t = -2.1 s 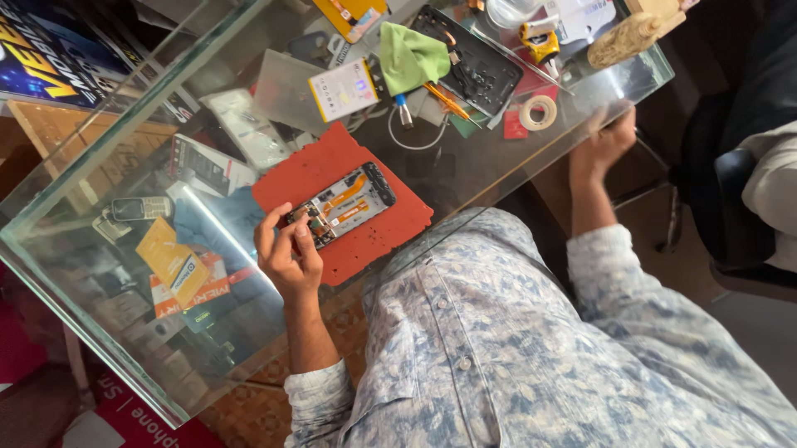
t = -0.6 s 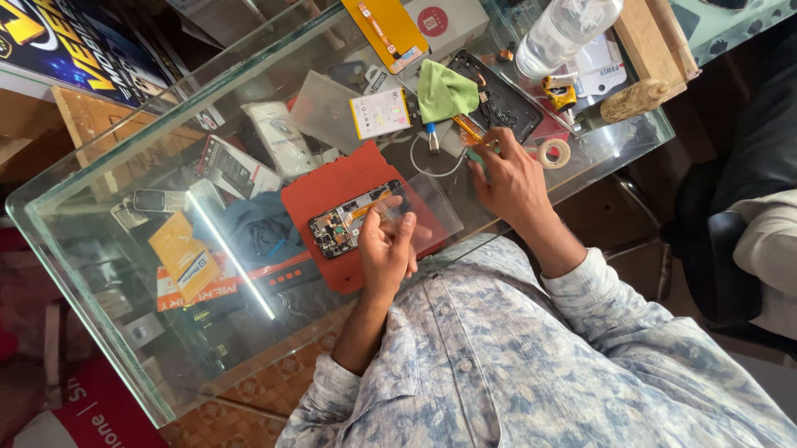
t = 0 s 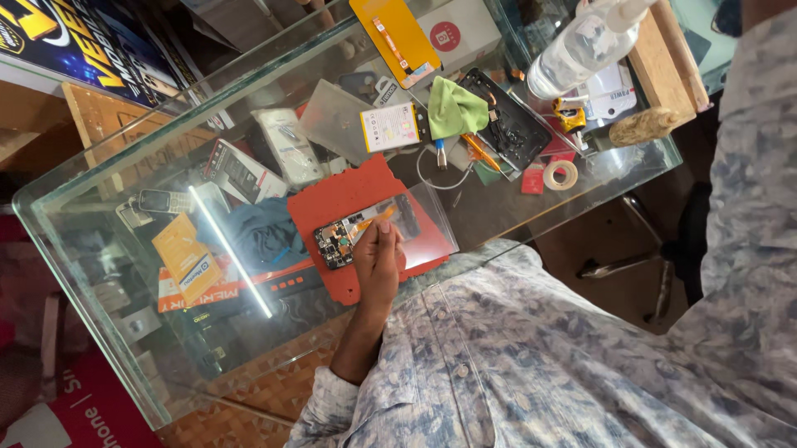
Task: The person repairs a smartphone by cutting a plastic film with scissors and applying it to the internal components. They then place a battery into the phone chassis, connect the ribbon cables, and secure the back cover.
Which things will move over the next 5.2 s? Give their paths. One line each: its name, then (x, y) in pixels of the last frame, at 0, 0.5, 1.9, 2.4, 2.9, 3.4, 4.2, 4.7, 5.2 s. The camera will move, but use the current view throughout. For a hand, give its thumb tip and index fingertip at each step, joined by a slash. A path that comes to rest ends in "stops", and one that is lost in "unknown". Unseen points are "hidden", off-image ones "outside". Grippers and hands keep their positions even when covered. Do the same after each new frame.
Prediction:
scissors with lime-green handles: hidden hidden (494, 216) (462, 245) (474, 234) (445, 260) (448, 256) (452, 248) (446, 236)
clear plastic film sheet: (415, 227) (384, 201) (391, 233) (403, 261) (378, 226) (389, 218) (399, 224) (413, 234) (412, 239)
left hand: (385, 225)/(395, 248) (409, 230)/(402, 215) (367, 230)/(359, 204) (398, 243)/(386, 238) (388, 233)/(386, 214) (388, 229)/(382, 209) (399, 233)/(394, 215) (415, 244)/(411, 225) (416, 244)/(412, 229)
right hand: (675, 68)/(674, 57) (680, 74)/(685, 59) (481, 239)/(469, 236) (443, 256)/(446, 246) (460, 250)/(453, 251) (437, 300)/(457, 288) (442, 279)/(459, 299) (448, 259)/(460, 292) (443, 242)/(441, 277)

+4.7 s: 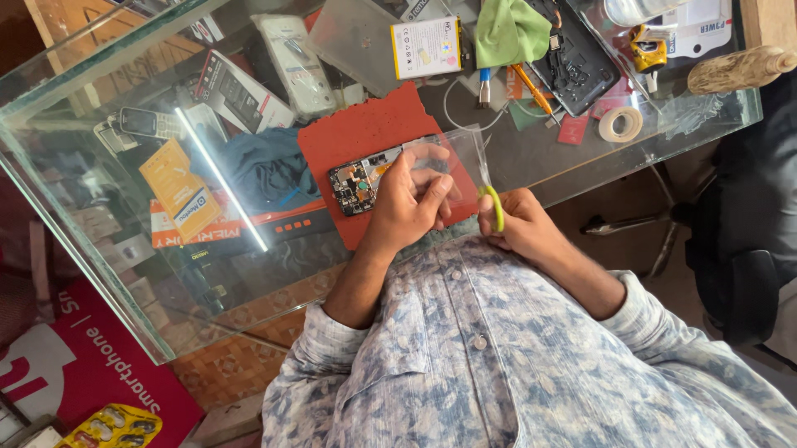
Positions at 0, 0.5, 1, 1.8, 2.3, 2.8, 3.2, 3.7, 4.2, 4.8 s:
scissors with lime-green handles: (487, 185) (481, 171) (515, 166) (669, 228) (560, 179) (523, 222) (477, 185) (474, 180) stops
clear plastic film sheet: (446, 168) (442, 173) (439, 185) (612, 189) hidden hidden hidden hidden hidden hidden
narrow clear film strip: hidden hidden hidden hidden hidden (486, 131) (483, 143) (470, 149) (483, 150) (521, 157)
left hand: (448, 179)/(443, 157) (447, 180)/(443, 162) (426, 190)/(428, 174) (420, 63)/(418, 24) (402, 47)/(398, 46) (458, 144)/(460, 151) (461, 153)/(461, 163) (459, 150)/(459, 163) (462, 154)/(462, 167) (450, 148)/(459, 152)
right hand: (483, 199)/(491, 235) (478, 179)/(470, 218) (489, 180)/(482, 196) (634, 214)/(630, 216) (542, 181)/(537, 194) (506, 235)/(524, 252) (463, 206)/(483, 233) (467, 204)/(480, 237) (470, 208)/(487, 232) (463, 205)/(475, 227)

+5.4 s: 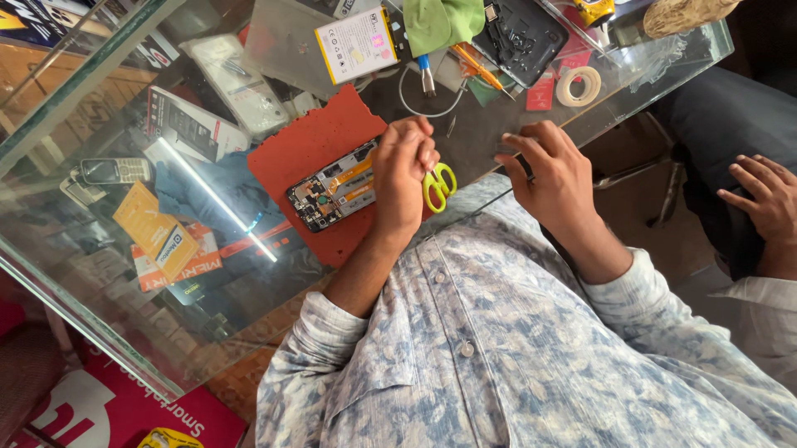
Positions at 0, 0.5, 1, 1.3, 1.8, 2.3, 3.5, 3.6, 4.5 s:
scissors with lime-green handles: (436, 168) (466, 140) (478, 138) stops
narrow clear film strip: (511, 154) (499, 168) (487, 182) (479, 191) (421, 231) (417, 250) (373, 174) (369, 171) (377, 160)
left hand: (414, 129)/(423, 134) (476, 122)/(472, 121) (441, 156)/(454, 143) (454, 215)/(454, 206) (421, 243)/(423, 246) (410, 260)/(417, 255) (352, 219)/(347, 201) (370, 203)/(364, 180) (380, 193)/(373, 169)
right hand: (504, 158)/(509, 143) (518, 184)/(496, 154) (553, 183)/(532, 168) (506, 175)/(505, 171) (436, 214)/(438, 218) (427, 224)/(430, 233) (406, 152)/(386, 156) (408, 150)/(380, 156) (423, 141)/(395, 148)

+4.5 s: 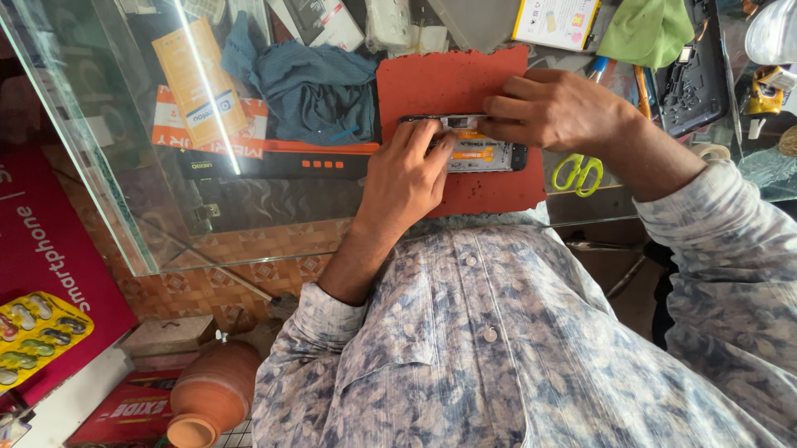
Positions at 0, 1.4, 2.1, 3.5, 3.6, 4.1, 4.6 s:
narrow clear film strip: (461, 124) (462, 117) hidden (472, 112) (473, 112) stops
left hand: (445, 158)/(453, 131) (446, 139)/(449, 123) (428, 128)/(429, 117) (429, 127)/(430, 114) (430, 127)/(430, 115) (442, 131)/(439, 111) (433, 151)/(424, 134)
right hand: (508, 130)/(480, 122) (491, 121)/(481, 110) (488, 115)/(475, 114) (505, 122)/(463, 118) (502, 122)/(465, 117) (518, 120)/(500, 115) (625, 195)/(618, 176)

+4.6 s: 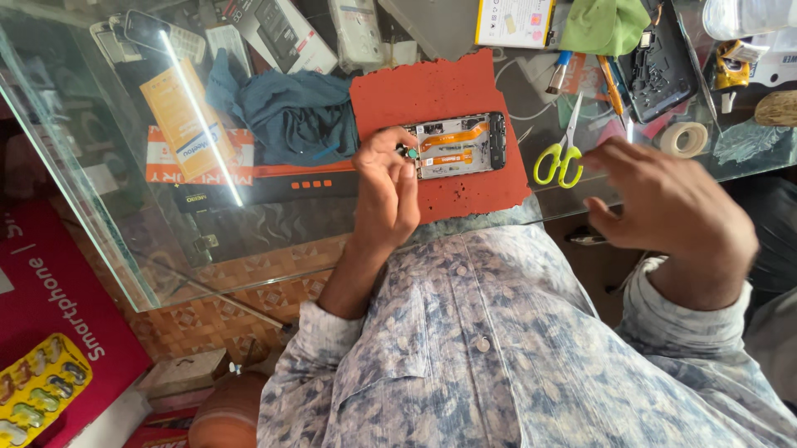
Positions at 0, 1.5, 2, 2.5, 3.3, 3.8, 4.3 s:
narrow clear film strip: hidden (478, 215) (477, 206) (483, 181) (431, 173) (435, 172) (439, 172)
left hand: (409, 162)/(397, 146) (454, 214)/(470, 218) (462, 213)/(473, 208) (453, 200)/(459, 200) (414, 209)/(406, 210) (421, 210)/(417, 208) (424, 209)/(424, 196)
right hand: (594, 188)/(585, 170) (494, 213)/(494, 203) (486, 201)/(483, 191) (505, 171)/(496, 167) (481, 180)/(455, 172) (476, 178)/(444, 172) (477, 173)/(448, 176)

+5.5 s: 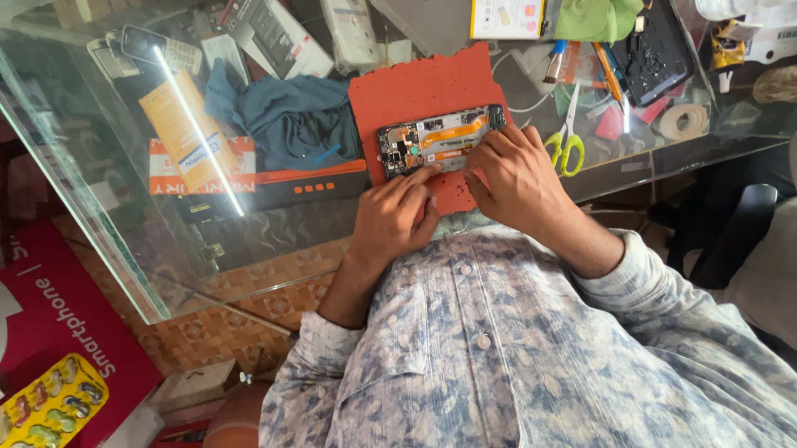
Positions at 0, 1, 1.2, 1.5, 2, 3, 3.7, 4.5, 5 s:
right hand: (469, 178)/(474, 166) (474, 173)/(475, 163) (475, 171)/(478, 164) (460, 179)/(461, 169) (457, 177)/(469, 168) (461, 168)/(480, 152) (481, 163)/(484, 156) (472, 174)/(470, 162) (471, 172)/(477, 160)

